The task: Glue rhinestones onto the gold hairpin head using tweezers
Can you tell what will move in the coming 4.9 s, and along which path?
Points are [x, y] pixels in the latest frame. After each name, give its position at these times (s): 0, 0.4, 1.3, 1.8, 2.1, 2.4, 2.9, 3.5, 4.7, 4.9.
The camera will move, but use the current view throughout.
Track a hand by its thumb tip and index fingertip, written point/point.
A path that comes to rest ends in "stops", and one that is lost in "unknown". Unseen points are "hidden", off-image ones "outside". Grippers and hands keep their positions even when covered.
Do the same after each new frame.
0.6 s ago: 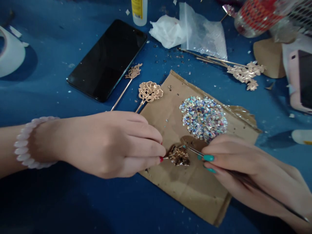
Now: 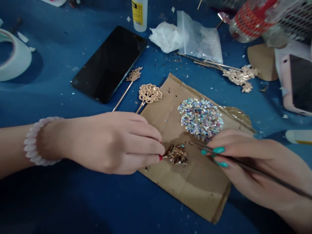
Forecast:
metal tweezers: [246, 168] [246, 166] [215, 227] outside outside [210, 233] [204, 233] outside [203, 219] [201, 216]
left hand: [150, 160]/[154, 162] [149, 162]/[157, 160] [163, 189]/[169, 175] [158, 178]/[158, 180] [155, 158]/[164, 166] [157, 164]/[164, 172] [158, 181]/[154, 182] [161, 148]/[146, 143] [152, 115]/[155, 116] [150, 112]/[146, 119]
right hand: [208, 158]/[209, 157] [206, 158]/[215, 155] [201, 212]/[189, 212] [222, 231]/[194, 224] [219, 233]/[188, 218] [218, 229]/[188, 217] [201, 220]/[182, 222] [211, 231]/[188, 230] [208, 209]/[187, 209] [202, 205]/[181, 206]

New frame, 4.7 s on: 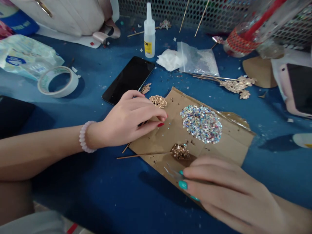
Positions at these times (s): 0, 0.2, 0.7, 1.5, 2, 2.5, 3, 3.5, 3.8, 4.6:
metal tweezers: [198, 194] [197, 193] [197, 194] [196, 194] [196, 193] [195, 191] [195, 190] [196, 189] stops
left hand: [159, 119]/[161, 120] [157, 117]/[155, 122] [157, 116]/[152, 123] [154, 114]/[161, 116] [154, 116]/[163, 115] [152, 123]/[170, 117] [154, 122]/[170, 117] [147, 124]/[167, 123] [152, 123]/[167, 124] [153, 121]/[166, 126]
right hand: [200, 185]/[187, 190] [197, 184]/[182, 188] [199, 191]/[185, 192] [199, 188]/[185, 191] [196, 187]/[185, 193] [196, 186]/[186, 193] [197, 186]/[185, 192] [194, 185]/[185, 193] [198, 184]/[186, 191] [194, 185]/[183, 191]

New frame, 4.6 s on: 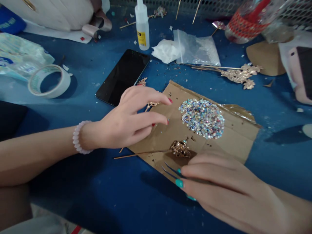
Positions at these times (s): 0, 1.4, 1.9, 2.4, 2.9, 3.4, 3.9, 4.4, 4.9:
metal tweezers: [196, 186] [193, 193] [192, 194] [189, 196] [189, 196] [192, 195] stops
left hand: [150, 118]/[164, 123] [160, 150]/[158, 162] [156, 158]/[150, 162] [166, 173]/[149, 171] [159, 176]/[145, 179] [156, 158]/[152, 171] [156, 170]/[155, 174] [157, 163]/[157, 172] [157, 165]/[159, 172]
right hand: [195, 185]/[183, 190] [199, 199]/[182, 200] [195, 198]/[181, 193] [189, 197]/[173, 195] [189, 198]/[177, 199] [200, 194]/[178, 190] [201, 202]/[181, 192] [194, 198]/[179, 190] [198, 196]/[179, 189]

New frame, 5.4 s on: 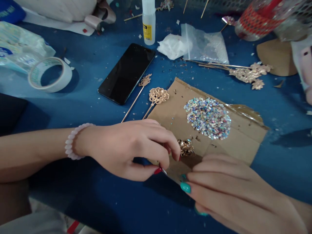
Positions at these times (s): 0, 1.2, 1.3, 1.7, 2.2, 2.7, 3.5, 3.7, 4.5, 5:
left hand: [158, 162]/[163, 173] [158, 160]/[160, 170] [158, 158]/[159, 170] [159, 160]/[161, 171] [161, 159]/[162, 169] [161, 159]/[164, 168] [162, 159]/[164, 167] [162, 158]/[164, 166] [160, 157]/[163, 166] [163, 163]/[161, 169]
right hand: [209, 202]/[185, 192] [208, 199]/[186, 190] [210, 206]/[186, 195] [213, 206]/[188, 194] [210, 201]/[188, 192] [213, 196]/[190, 187] [200, 208]/[182, 195] [214, 202]/[189, 191] [213, 198]/[188, 189] [208, 199]/[185, 191]

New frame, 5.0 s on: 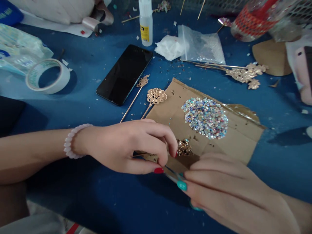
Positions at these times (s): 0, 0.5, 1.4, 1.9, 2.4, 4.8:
metal tweezers: [195, 192] [196, 192] [194, 189] [193, 195] [195, 190] [274, 105]
left hand: [162, 163]/[159, 169] [159, 149]/[159, 161] [166, 165]/[161, 164] [167, 165]/[173, 167] [166, 170]/[151, 163] [162, 147]/[164, 150]
right hand: [205, 197]/[183, 190] [202, 195]/[184, 194] [195, 198]/[182, 190] [190, 207]/[182, 197] [181, 223]/[172, 186] [267, 101]/[269, 99]

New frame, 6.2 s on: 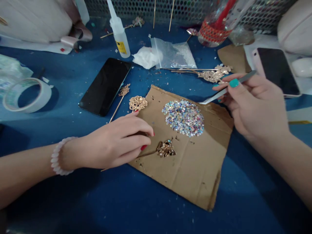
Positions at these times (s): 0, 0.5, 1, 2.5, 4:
metal tweezers: [229, 88] [232, 86] [238, 95] [188, 173] [193, 171]
left hand: [140, 143]/[148, 146] [140, 145]/[145, 149] [143, 152]/[148, 154] [150, 182]/[129, 187] [148, 180]/[127, 184]
right hand: [220, 83]/[224, 80] [225, 80]/[219, 88] [222, 95]/[221, 92] [178, 170]/[179, 180] [179, 170]/[178, 173]

